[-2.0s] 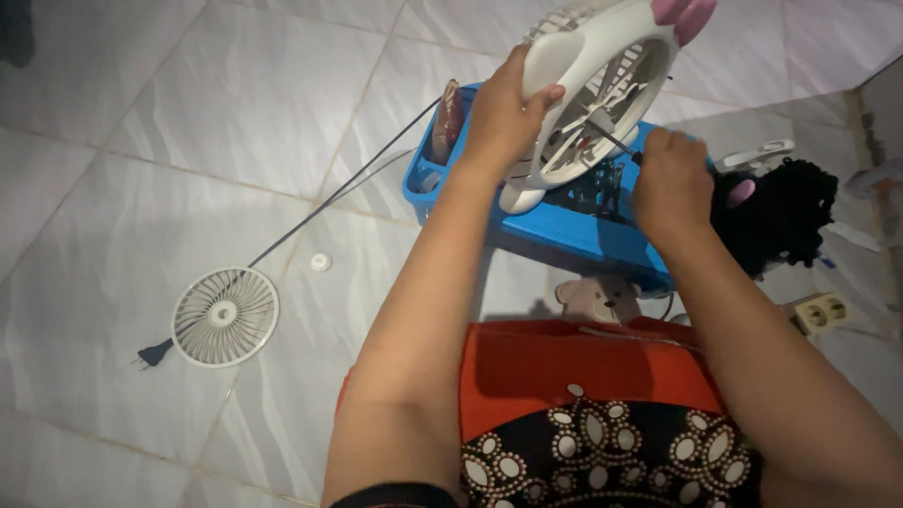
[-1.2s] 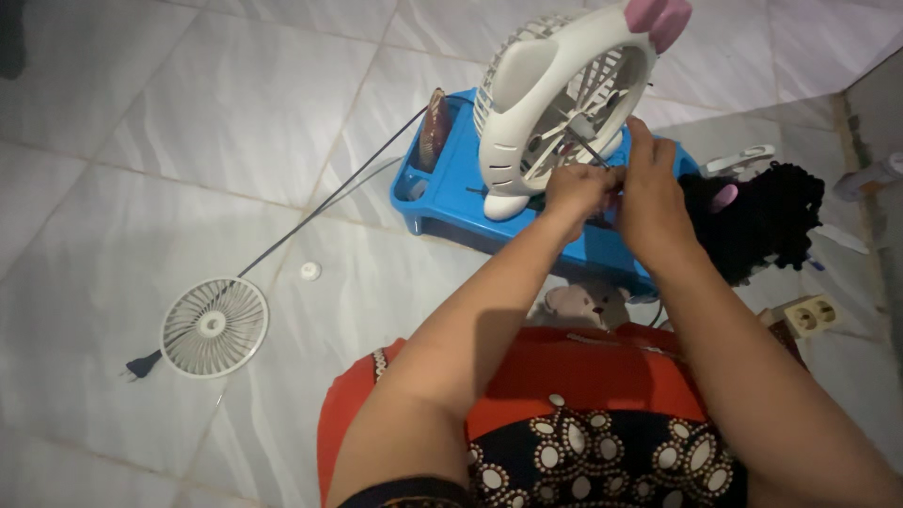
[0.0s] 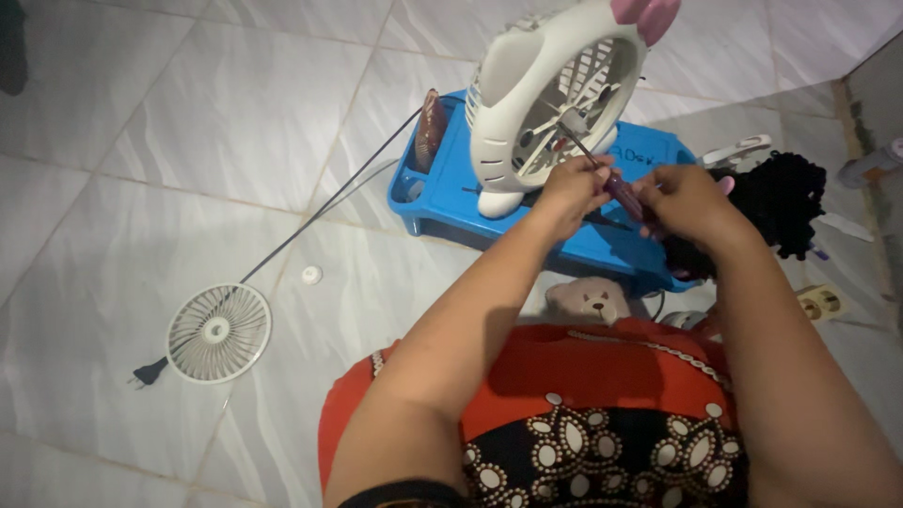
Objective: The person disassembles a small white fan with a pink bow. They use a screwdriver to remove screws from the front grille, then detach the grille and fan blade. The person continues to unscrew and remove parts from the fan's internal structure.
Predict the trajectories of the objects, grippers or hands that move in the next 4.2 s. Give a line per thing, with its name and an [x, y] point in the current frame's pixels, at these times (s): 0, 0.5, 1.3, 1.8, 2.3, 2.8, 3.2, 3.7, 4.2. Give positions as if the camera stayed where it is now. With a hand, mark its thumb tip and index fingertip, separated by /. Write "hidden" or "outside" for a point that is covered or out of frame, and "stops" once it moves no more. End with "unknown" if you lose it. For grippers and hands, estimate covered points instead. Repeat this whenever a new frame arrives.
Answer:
purple-handled screwdriver: [607, 175] [602, 179] [601, 179] [632, 174] [640, 155] [627, 145] [642, 131] [626, 113] [667, 110]
small clear plastic piece: [571, 123] [571, 123] [571, 123] [571, 123] [576, 129] [577, 130] [573, 126] [572, 140] [616, 150]
left hand: [608, 167]/[612, 163] [608, 172]/[609, 181] [603, 170]/[602, 169] [579, 152]/[572, 150] [554, 142]/[552, 136] [563, 145]/[557, 136] [553, 142]/[552, 133] [548, 165]/[552, 158] [597, 154]/[591, 142]
right hand: [636, 191]/[633, 198] [617, 195]/[628, 199] [613, 197]/[614, 209] [632, 208]/[635, 205] [632, 188]/[633, 194] [608, 171]/[610, 175] [615, 158]/[625, 162] [572, 144]/[587, 140] [620, 154]/[635, 143]

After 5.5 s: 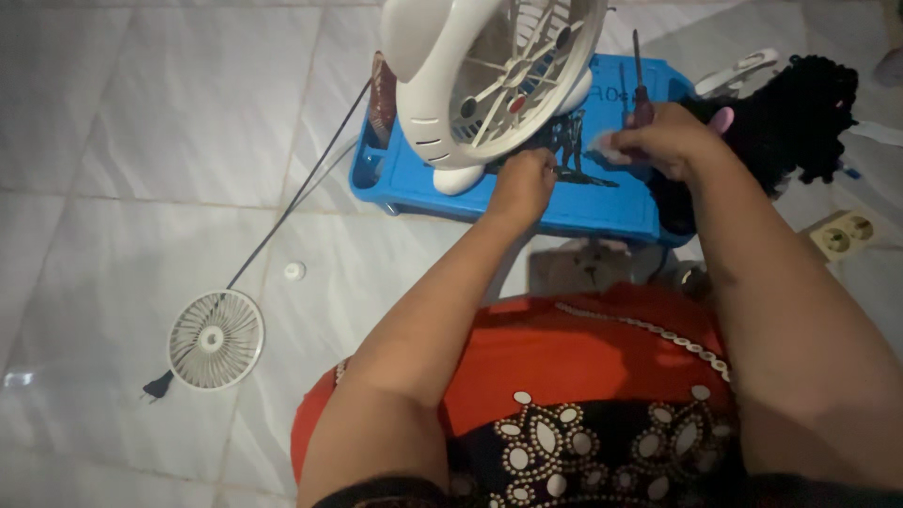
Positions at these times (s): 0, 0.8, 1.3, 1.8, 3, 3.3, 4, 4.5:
white cat-shaped fan with pink bow: [497, 68] [497, 68] [497, 68] [492, 54] [442, 50] [453, 53] [445, 49] [411, 90]
purple-handled screwdriver: [641, 90] [639, 81] [635, 55] [527, 96] [650, 10] [605, 35] [594, 63] [547, 95]
small clear plastic piece: [607, 145] [582, 180] stops
left hand: [551, 172]/[552, 165] [562, 173]/[555, 147] [386, 54]/[345, 13] [417, 64]/[399, 40] [326, 44]/[316, 31] [324, 44]/[320, 28] [354, 16]/outside [457, 45]/outside
right hand: [610, 142]/[622, 133] [609, 129]/[625, 123] [616, 59]/[609, 79] [495, 119]/[509, 101] [583, 62]/[625, 7] [551, 80]/[582, 44] [528, 113]/[575, 82] [503, 134]/[526, 126]

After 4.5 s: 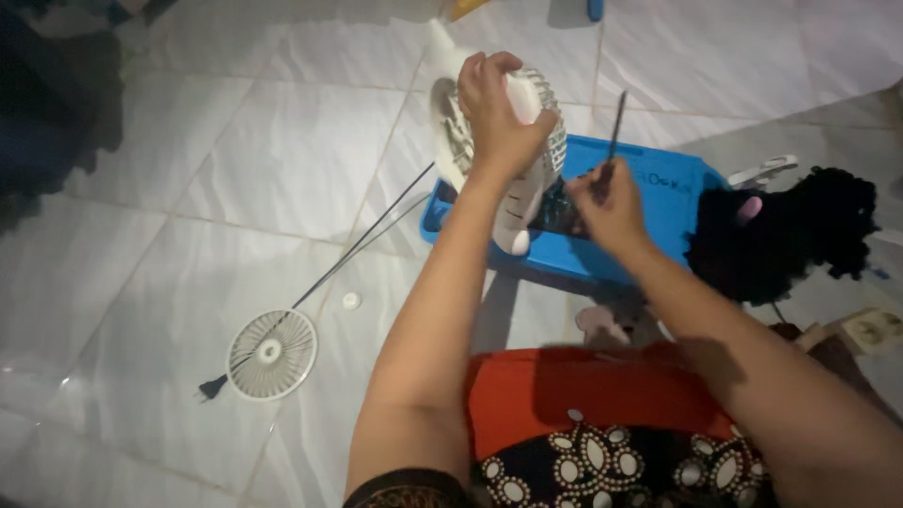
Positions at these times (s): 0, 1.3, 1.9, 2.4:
white cat-shaped fan with pink bow: [505, 141] [536, 134] [513, 125] [519, 137]
purple-handled screwdriver: [611, 158] [549, 195] [550, 199] [507, 143]
left hand: [546, 112]/[517, 67] [480, 156]/[504, 59] [425, 124]/[431, 93] [430, 109]/[443, 86]
right hand: [571, 185]/[590, 181] [557, 222]/[555, 190] [562, 220]/[560, 190] [522, 171]/[516, 137]

